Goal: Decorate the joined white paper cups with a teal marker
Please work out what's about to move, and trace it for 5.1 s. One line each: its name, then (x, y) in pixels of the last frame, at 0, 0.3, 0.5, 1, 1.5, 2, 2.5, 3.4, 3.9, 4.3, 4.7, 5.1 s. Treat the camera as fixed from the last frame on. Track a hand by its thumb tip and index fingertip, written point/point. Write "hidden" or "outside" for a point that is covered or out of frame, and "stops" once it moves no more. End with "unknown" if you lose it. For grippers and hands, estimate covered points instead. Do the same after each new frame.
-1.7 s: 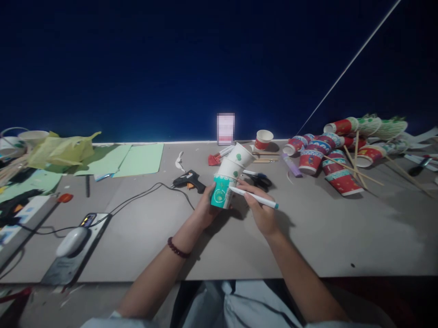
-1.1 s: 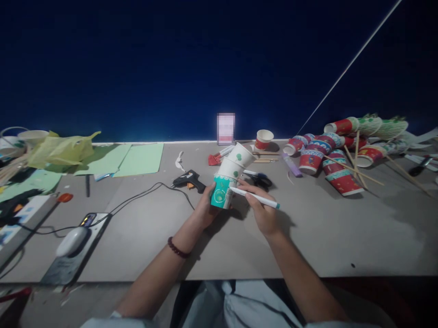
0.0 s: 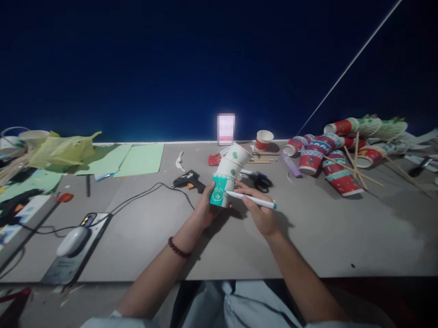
right hand: (242, 196)/(234, 193) (241, 196)/(234, 194) (241, 196)/(234, 194) (242, 197)/(235, 195) (243, 195)/(235, 192) (243, 195)/(235, 191) (243, 194)/(235, 190) (245, 192)/(237, 187) (251, 190)/(242, 186) (247, 192)/(241, 185) (244, 195)/(236, 188) (243, 196)/(235, 191)

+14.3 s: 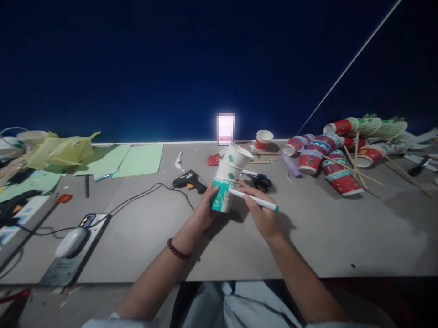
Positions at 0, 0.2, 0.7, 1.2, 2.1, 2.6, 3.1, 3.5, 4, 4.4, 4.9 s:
right hand: (244, 194)/(236, 190) (244, 194)/(236, 189) (244, 194)/(236, 190) (244, 194)/(237, 188) (239, 200)/(231, 199) (240, 198)/(232, 197) stops

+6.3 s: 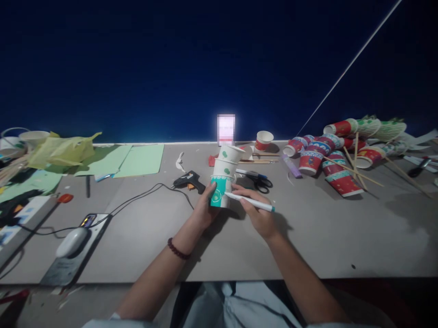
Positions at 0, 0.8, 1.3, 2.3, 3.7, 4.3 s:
right hand: (240, 199)/(232, 194) (235, 204)/(229, 204) (236, 204)/(228, 205) (237, 201)/(229, 200) (238, 201)/(229, 198) (239, 199)/(231, 195)

